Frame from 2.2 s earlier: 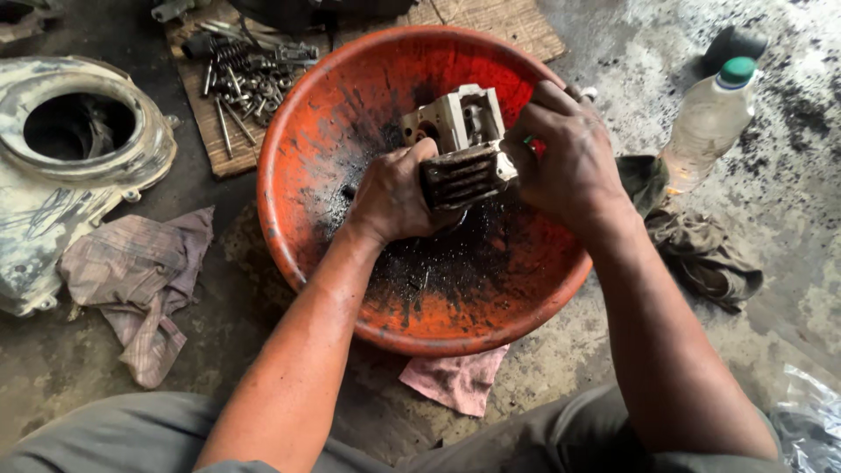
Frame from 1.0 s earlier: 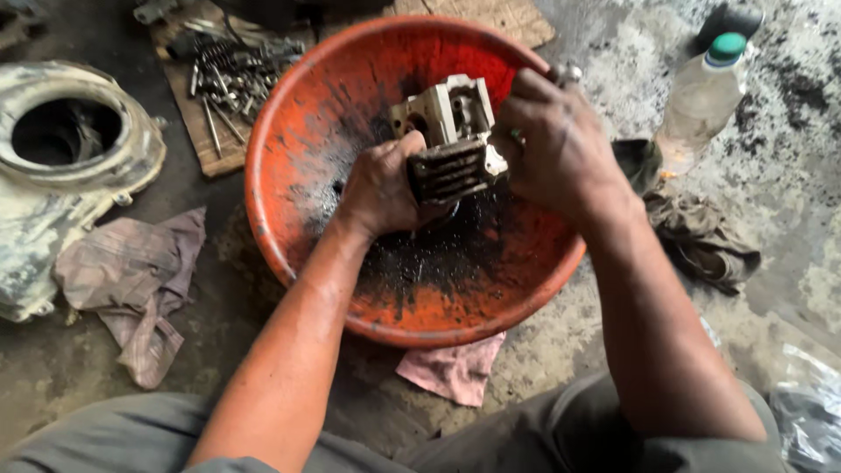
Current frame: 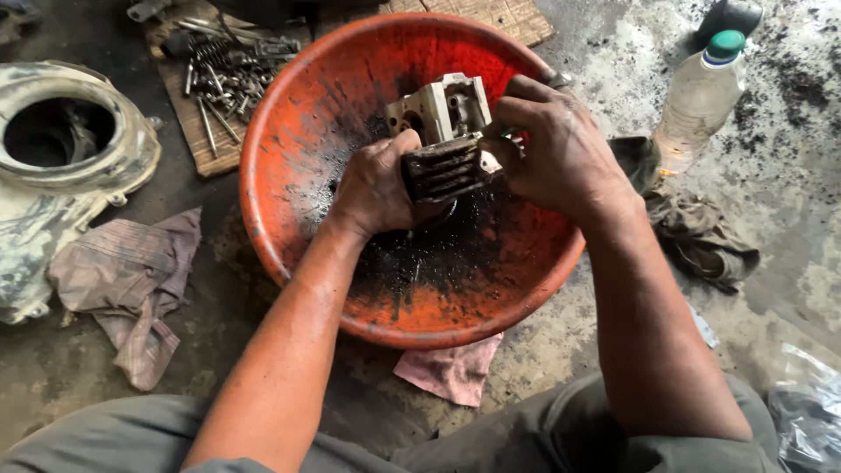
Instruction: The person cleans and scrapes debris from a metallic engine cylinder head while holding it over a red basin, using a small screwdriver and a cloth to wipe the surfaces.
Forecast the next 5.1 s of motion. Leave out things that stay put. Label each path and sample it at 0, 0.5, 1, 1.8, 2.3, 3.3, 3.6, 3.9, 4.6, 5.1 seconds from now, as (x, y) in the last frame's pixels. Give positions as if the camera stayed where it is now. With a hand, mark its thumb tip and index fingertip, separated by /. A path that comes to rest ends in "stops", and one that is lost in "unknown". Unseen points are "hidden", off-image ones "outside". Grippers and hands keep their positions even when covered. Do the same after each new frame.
finned metal cylinder head: (442, 138) (442, 139) (439, 137) (440, 136) (440, 130) (439, 128) (435, 120) (442, 124) (441, 135) (444, 140)
small green-handled screwdriver: (515, 137) (516, 129) hidden hidden (533, 125) hidden hidden hidden hidden hidden
left hand: (449, 192)/(419, 164) (449, 189)/(418, 165) (448, 190)/(418, 161) (446, 189)/(413, 166) (449, 183)/(416, 153) (451, 176)/(417, 149) (445, 171)/(414, 143) (447, 174)/(415, 149) (449, 183)/(427, 160) (451, 182)/(424, 165)
right hand: (489, 147)/(500, 137) (501, 132)/(506, 133) (495, 137)/(499, 134) (484, 143)/(496, 141) (499, 127)/(515, 124) (497, 134)/(498, 130) (498, 126)/(499, 125) (498, 123)/(495, 124) (518, 129)/(509, 123) (493, 148)/(494, 145)

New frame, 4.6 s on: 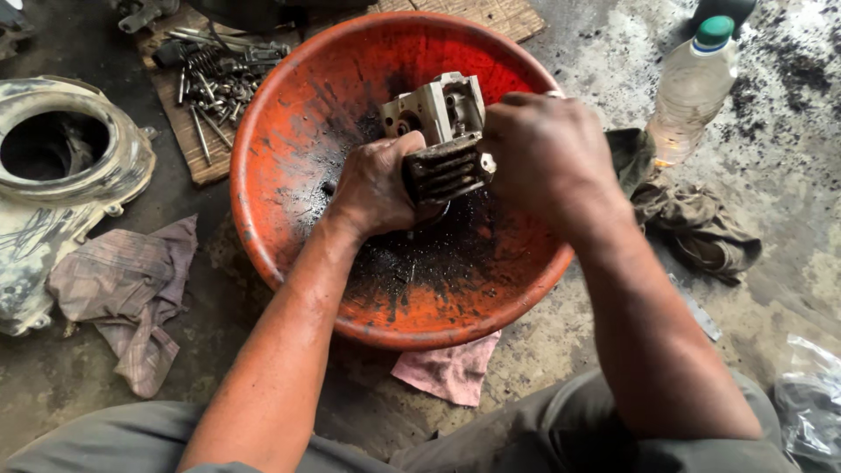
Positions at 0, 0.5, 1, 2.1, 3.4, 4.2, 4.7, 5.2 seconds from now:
finned metal cylinder head: (439, 138) (441, 143) (440, 135) (440, 137) (437, 126) (438, 127) (444, 125) (437, 116)
small green-handled screwdriver: hidden hidden (499, 129) hidden hidden hidden hidden (599, 108)
left hand: (448, 186)/(425, 163) (449, 185)/(422, 168) (443, 182)/(415, 163) (444, 181)/(415, 157) (450, 176)/(416, 143) (447, 177)/(415, 145) (451, 175)/(417, 149) (439, 176)/(404, 136)
right hand: (515, 131)/(505, 124) (490, 150)/(491, 147) (499, 114)/(501, 106) (505, 137)/(507, 123) (511, 140)/(519, 131) (507, 125)/(525, 113) (557, 116)/(574, 113) (546, 105)/(553, 106)

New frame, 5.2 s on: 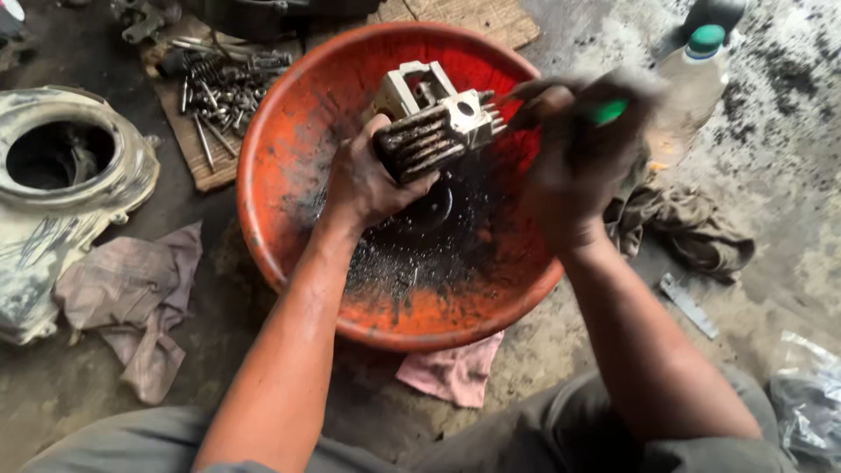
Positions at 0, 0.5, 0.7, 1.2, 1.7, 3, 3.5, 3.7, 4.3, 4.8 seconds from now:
finned metal cylinder head: (431, 122) (437, 131) (426, 127) (431, 126) (429, 125) (440, 126) (426, 134) (426, 137) (422, 174) (436, 155)
small green-handled screwdriver: (585, 114) (581, 120) (509, 122) hidden hidden (565, 112) (513, 143) (504, 155) (558, 88) (546, 122)
left hand: (434, 180)/(399, 142) (438, 179)/(408, 149) (444, 175)/(411, 148) (445, 179)/(413, 147) (443, 178)/(410, 142) (449, 180)/(419, 147) (444, 176)/(408, 146) (445, 177)/(407, 143) (414, 181)/(401, 183) (452, 182)/(409, 164)
right hand: (534, 112)/(541, 113) (512, 118)/(529, 110) (495, 129)/(512, 110) (480, 163)/(483, 135) (502, 136)/(523, 119) (503, 126)/(516, 115) (470, 143)/(487, 131) (511, 146)/(528, 140) (542, 83)/(574, 51) (528, 115)/(549, 103)

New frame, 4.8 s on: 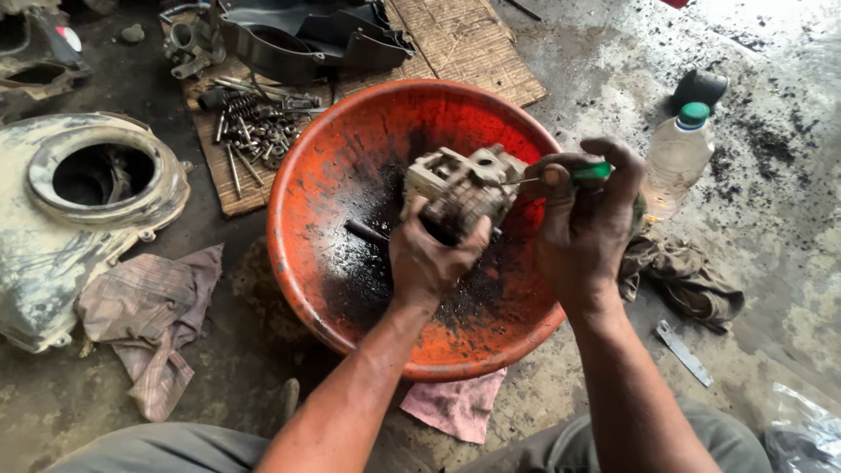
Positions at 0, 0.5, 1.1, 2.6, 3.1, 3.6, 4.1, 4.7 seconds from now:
small green-handled screwdriver: (573, 173) (578, 200) (543, 189) (537, 189) (489, 195) (497, 196) (579, 187) (581, 185)
left hand: (475, 218)/(436, 198) (487, 221)/(449, 199) (483, 215)/(452, 196) (483, 221)/(451, 198) (487, 217)/(453, 187) (489, 216)/(457, 198) (488, 219)/(457, 199) (478, 214)/(455, 192)
right hand: (556, 165)/(577, 157) (550, 186)/(568, 177) (540, 174)/(563, 170) (495, 182)/(515, 174) (485, 189)/(493, 176) (505, 190)/(520, 178) (555, 179)/(571, 157) (569, 178)/(603, 155)

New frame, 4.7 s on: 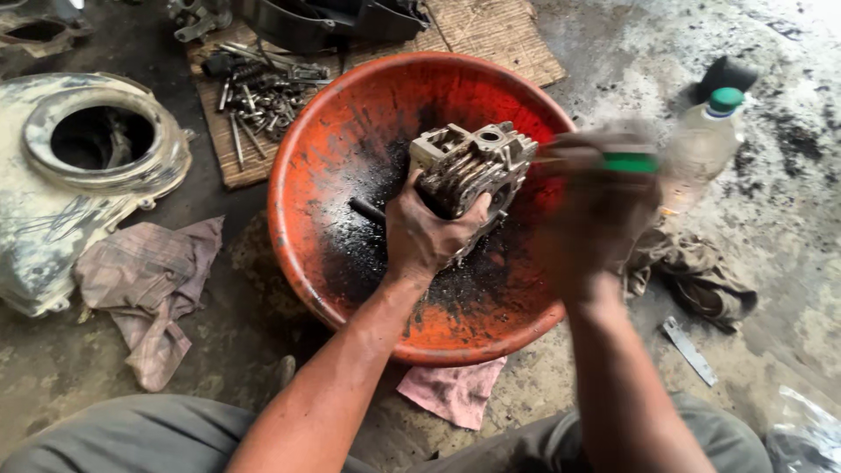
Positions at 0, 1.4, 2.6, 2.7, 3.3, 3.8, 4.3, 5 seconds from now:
small green-handled screwdriver: (605, 162) (575, 166) (601, 155) (535, 151) (531, 149) (578, 152) (595, 142) (556, 154)
left hand: (488, 192)/(465, 168) (490, 199)/(461, 182) (498, 197)/(467, 176) (499, 199)/(468, 176) (500, 203)/(463, 184) (504, 205)/(469, 183) (502, 201)/(461, 179) (502, 204)/(459, 186)
right hand: (591, 154)/(631, 129) (563, 144)/(592, 137) (568, 145)/(595, 130) (559, 143)/(584, 125) (539, 144)/(568, 121) (586, 141)/(590, 127) (560, 142)/(589, 123) (535, 153)/(566, 136)

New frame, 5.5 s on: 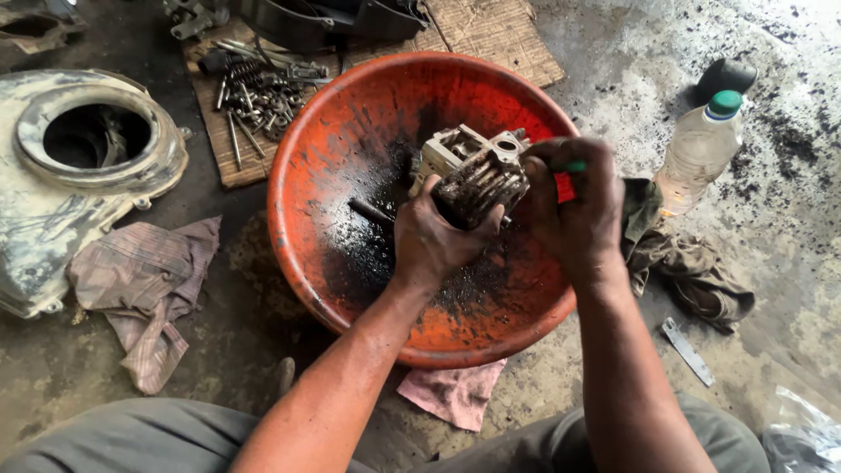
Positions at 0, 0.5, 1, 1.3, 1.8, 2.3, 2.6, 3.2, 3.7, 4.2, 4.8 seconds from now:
finned metal cylinder head: (474, 173) (482, 173) (477, 171) (487, 175) (488, 177) (495, 186) (492, 186) (507, 190) (499, 190) stops
small green-handled screwdriver: (562, 167) (579, 167) (562, 175) (576, 180) (574, 180) (571, 187) (566, 182) (592, 172) (579, 176) (566, 180) (554, 196)
left hand: (499, 204)/(462, 184) (506, 215)/(469, 203) (494, 205)/(464, 181) (510, 211)/(474, 200) (506, 216)/(474, 212) (512, 236)/(476, 215) (509, 239)/(478, 214) (513, 233)/(478, 212) (510, 240)/(479, 217) (512, 230)/(479, 210) (509, 236)/(476, 213)
right hand: (533, 158)/(559, 151) (545, 165)/(553, 164) (528, 172)/(534, 161) (554, 181)/(556, 166) (556, 188)/(553, 188) (545, 199)/(559, 188) (526, 196)/(561, 195) (603, 148)/(606, 145) (559, 154)/(563, 170) (579, 128)/(599, 164) (573, 144)/(584, 178)

